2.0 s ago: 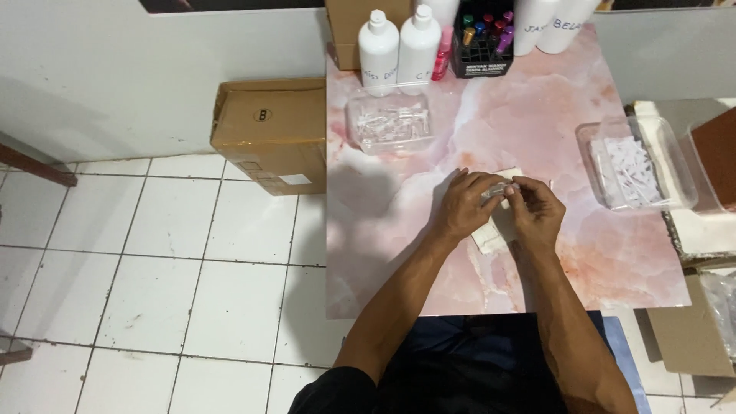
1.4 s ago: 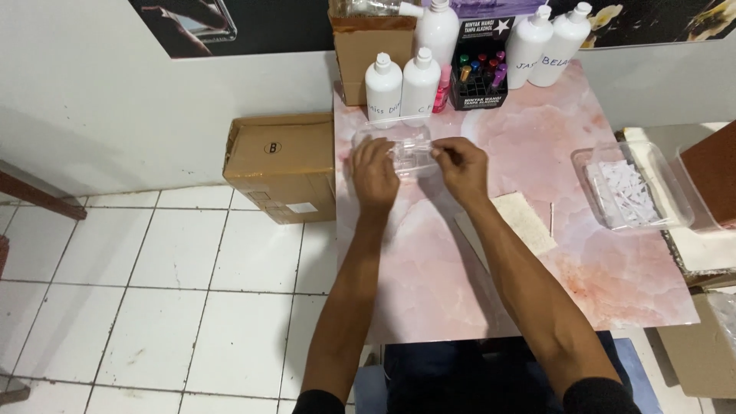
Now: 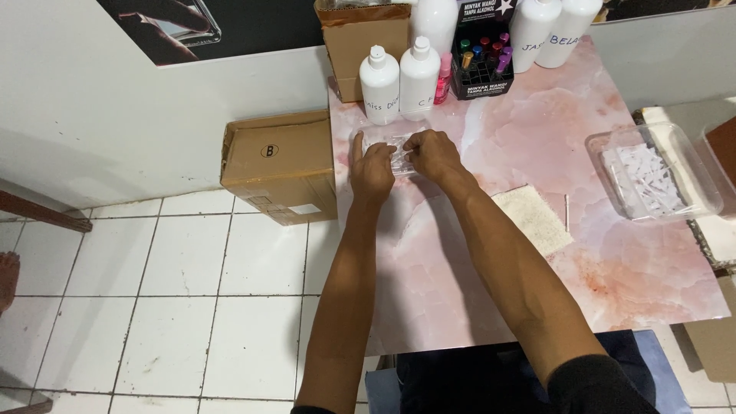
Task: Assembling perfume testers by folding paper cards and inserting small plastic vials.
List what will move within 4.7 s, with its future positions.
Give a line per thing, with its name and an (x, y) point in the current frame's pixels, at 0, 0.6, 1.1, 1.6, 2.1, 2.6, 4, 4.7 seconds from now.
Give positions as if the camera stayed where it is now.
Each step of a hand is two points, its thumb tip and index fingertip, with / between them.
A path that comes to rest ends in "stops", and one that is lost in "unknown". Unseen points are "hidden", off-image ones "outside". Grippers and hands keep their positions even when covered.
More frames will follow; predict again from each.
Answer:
left hand: (387, 152)/(393, 151) (387, 149)/(394, 151) (404, 155)/(405, 147) (526, 182)/(541, 180) (633, 187)/(652, 185) outside outside outside
right hand: (413, 156)/(406, 150) (412, 157)/(405, 151) (433, 151)/(430, 144) (541, 186)/(536, 177) (657, 195)/(657, 184) outside outside outside

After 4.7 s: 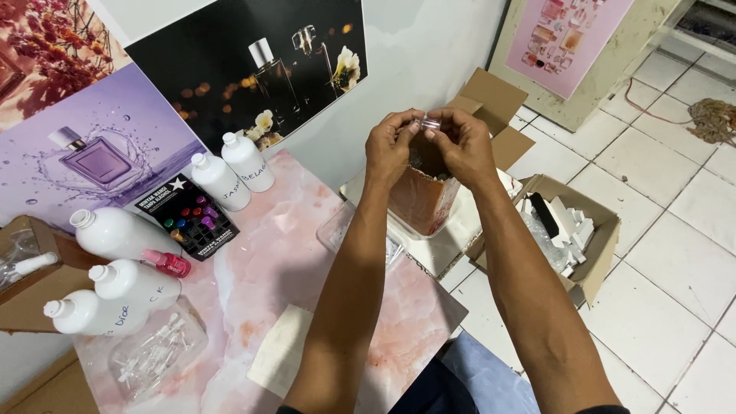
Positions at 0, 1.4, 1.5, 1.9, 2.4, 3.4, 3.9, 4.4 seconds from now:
small clear plastic vial: (427, 123) (429, 129) (429, 127) (427, 122) (401, 133) (247, 321) (265, 351) (262, 350)
off-white wiping cloth: (283, 350) (283, 350) (283, 350) (283, 350) (283, 350) (283, 350) (291, 367) (292, 363)
left hand: (417, 125)/(423, 112) (428, 130)/(426, 117) (425, 128)/(426, 115) (418, 128)/(421, 111) (404, 147)/(402, 123) (248, 321)/(237, 308) (271, 349)/(265, 338) (269, 349)/(263, 339)
right hand: (425, 131)/(428, 114) (422, 138)/(427, 119) (422, 136)/(428, 114) (419, 131)/(433, 106) (403, 139)/(408, 111) (255, 327)/(249, 311) (295, 341)/(307, 332) (297, 344)/(305, 326)

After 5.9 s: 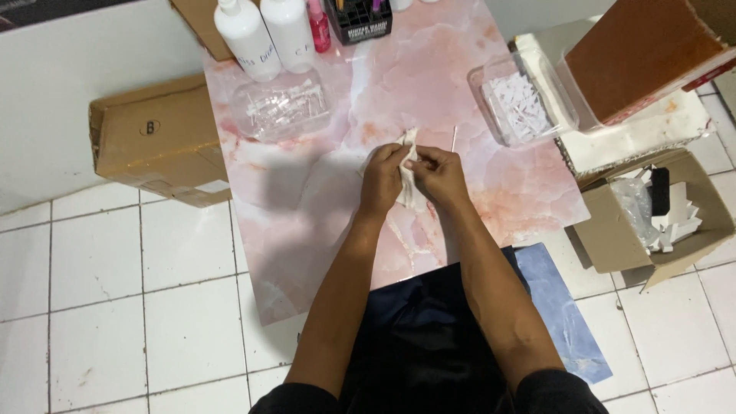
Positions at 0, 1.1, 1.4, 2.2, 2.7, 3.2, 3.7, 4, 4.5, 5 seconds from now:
small clear plastic vial: (403, 149) (395, 161) (403, 157) (392, 155) (385, 154) (392, 151) (399, 151) (392, 148) (376, 149) (384, 151)
off-white wiping cloth: (409, 173) (409, 171) (410, 174) (407, 168) (400, 172) (401, 171) (398, 168) (398, 168) (390, 161) (397, 161)
left hand: (402, 159)/(411, 145) (398, 164)/(399, 148) (398, 165)/(406, 152) (395, 153)/(399, 133) (392, 155)/(389, 144) (387, 153)/(388, 146) (389, 153)/(389, 145) (385, 152)/(386, 145) (370, 149)/(369, 142) (381, 150)/(381, 144)
right hand: (404, 164)/(408, 151) (419, 152)/(412, 153) (418, 164)/(415, 151) (412, 147)/(408, 142) (404, 164)/(409, 146) (405, 154)/(403, 153) (412, 149)/(408, 151) (400, 149)/(416, 144) (387, 163)/(395, 149) (412, 128)/(410, 146)

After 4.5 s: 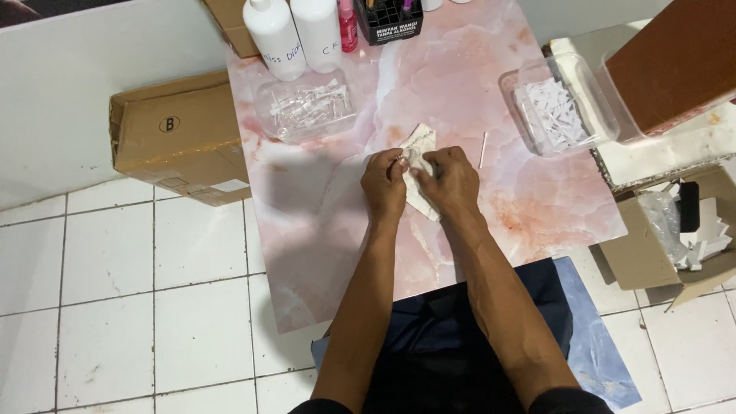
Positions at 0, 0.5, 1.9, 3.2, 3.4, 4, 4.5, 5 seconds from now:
small clear plastic vial: (405, 159) (414, 161) (427, 160) (422, 171) (424, 172) (426, 169) (429, 170) (437, 165)
left hand: (399, 158)/(398, 151) (411, 160)/(411, 154) (416, 163)/(416, 157) (429, 175)/(430, 159) (428, 175)/(430, 164) (424, 167)/(420, 159) (431, 166)/(426, 149) (424, 172)/(424, 158)
right hand: (415, 174)/(424, 159) (446, 139)/(441, 156) (442, 166)/(436, 161) (442, 165)/(435, 166) (443, 161)/(437, 164) (431, 173)/(435, 166) (429, 174)/(435, 164) (437, 170)/(439, 155)

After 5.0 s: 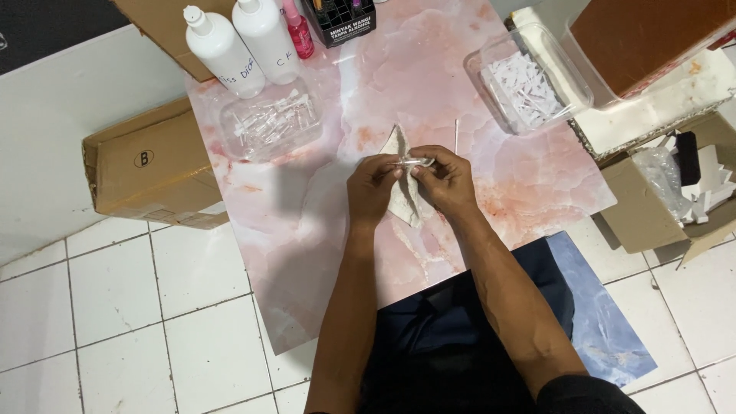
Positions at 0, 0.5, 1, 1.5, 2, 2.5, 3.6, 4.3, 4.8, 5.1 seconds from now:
right hand: (409, 168)/(408, 153) (417, 160)/(413, 153) (405, 165)/(412, 159) (402, 173)/(399, 161) (408, 173)/(405, 159) (397, 179)/(397, 163) (412, 162)/(414, 146) (412, 166)/(408, 164) (404, 174)/(408, 163) (406, 172)/(408, 165)

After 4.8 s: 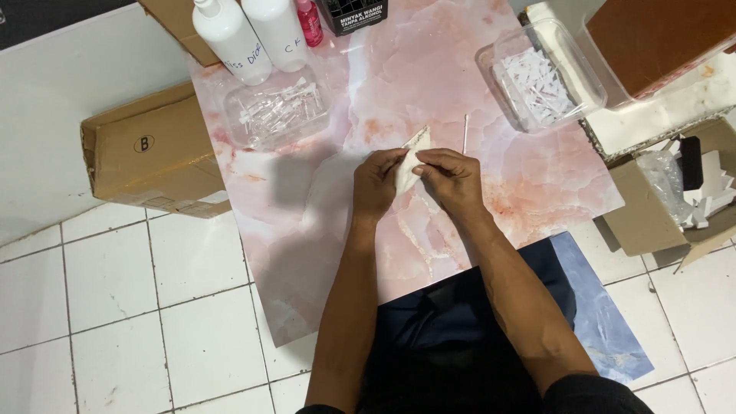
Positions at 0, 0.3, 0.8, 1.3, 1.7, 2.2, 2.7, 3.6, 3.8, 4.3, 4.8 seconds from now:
off-white wiping cloth: (411, 162) (411, 160) (419, 153) (413, 151) (414, 155) (417, 151) (418, 149) (420, 157) (417, 152) (407, 154) (409, 157)
left hand: (399, 164)/(405, 150) (394, 163)/(405, 147) (403, 159)/(410, 145) (404, 160)/(405, 151) (405, 156)/(408, 153) (406, 161)/(410, 149) (404, 160)/(404, 148) (414, 169)/(415, 153) (411, 172)/(414, 150) (399, 164)/(404, 147) (400, 171)/(402, 159)
right hand: (412, 168)/(416, 157) (414, 166)/(416, 159) (426, 154)/(426, 153) (417, 161)/(420, 152) (408, 170)/(411, 163) (413, 165)/(414, 165) (425, 150)/(427, 138) (422, 155)/(423, 152) (414, 162)/(419, 157) (405, 172)/(406, 152) (410, 168)/(408, 160)

